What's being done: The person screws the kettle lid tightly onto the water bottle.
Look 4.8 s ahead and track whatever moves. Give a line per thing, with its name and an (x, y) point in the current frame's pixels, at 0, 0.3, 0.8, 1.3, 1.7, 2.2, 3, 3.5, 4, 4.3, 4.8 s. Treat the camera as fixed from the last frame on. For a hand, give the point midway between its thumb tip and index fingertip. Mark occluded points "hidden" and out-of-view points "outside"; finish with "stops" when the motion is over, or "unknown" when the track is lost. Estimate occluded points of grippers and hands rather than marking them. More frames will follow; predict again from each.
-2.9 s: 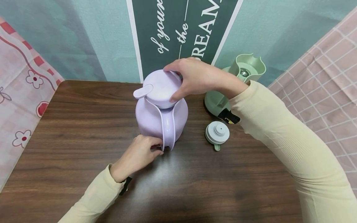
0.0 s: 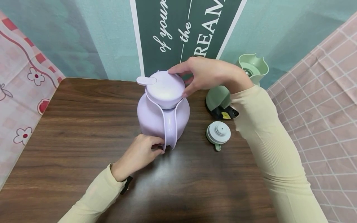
right hand: (179, 85) (180, 86) (181, 88) (181, 90) (181, 88) (180, 87) (179, 86) (181, 86) (184, 92) (182, 87) (183, 88)

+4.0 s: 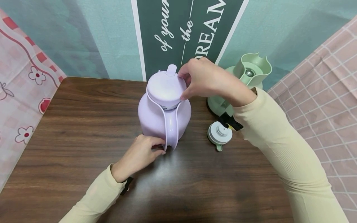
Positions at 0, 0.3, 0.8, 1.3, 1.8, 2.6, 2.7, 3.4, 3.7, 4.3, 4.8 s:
right hand: (185, 91) (183, 86) (185, 88) (186, 88) (186, 81) (193, 94) (193, 95) (188, 84) (183, 82) (186, 90) (186, 84)

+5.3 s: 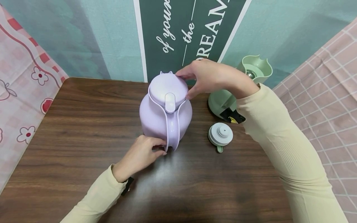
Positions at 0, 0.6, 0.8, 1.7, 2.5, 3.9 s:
right hand: (184, 87) (189, 95) (190, 97) (185, 88) (184, 91) (183, 88)

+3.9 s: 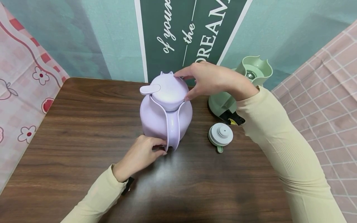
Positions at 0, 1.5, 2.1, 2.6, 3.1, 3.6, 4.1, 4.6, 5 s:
right hand: (184, 87) (184, 86) (185, 88) (188, 96) (185, 90) (183, 88) (184, 95) (187, 93) (185, 88)

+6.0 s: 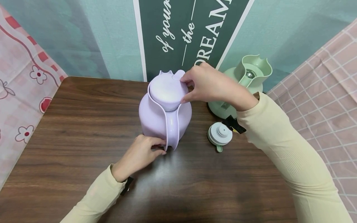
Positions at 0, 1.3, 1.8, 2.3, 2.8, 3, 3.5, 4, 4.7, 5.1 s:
right hand: (191, 97) (191, 89) (189, 84) (190, 85) (191, 92) (192, 92) (192, 94) (192, 94) stops

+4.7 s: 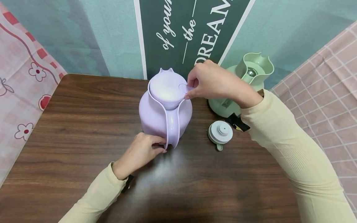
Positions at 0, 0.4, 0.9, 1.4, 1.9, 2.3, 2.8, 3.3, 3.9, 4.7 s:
right hand: (193, 94) (193, 95) (193, 95) (193, 95) (193, 96) (192, 98) (190, 100) (191, 100) (190, 100) (188, 102)

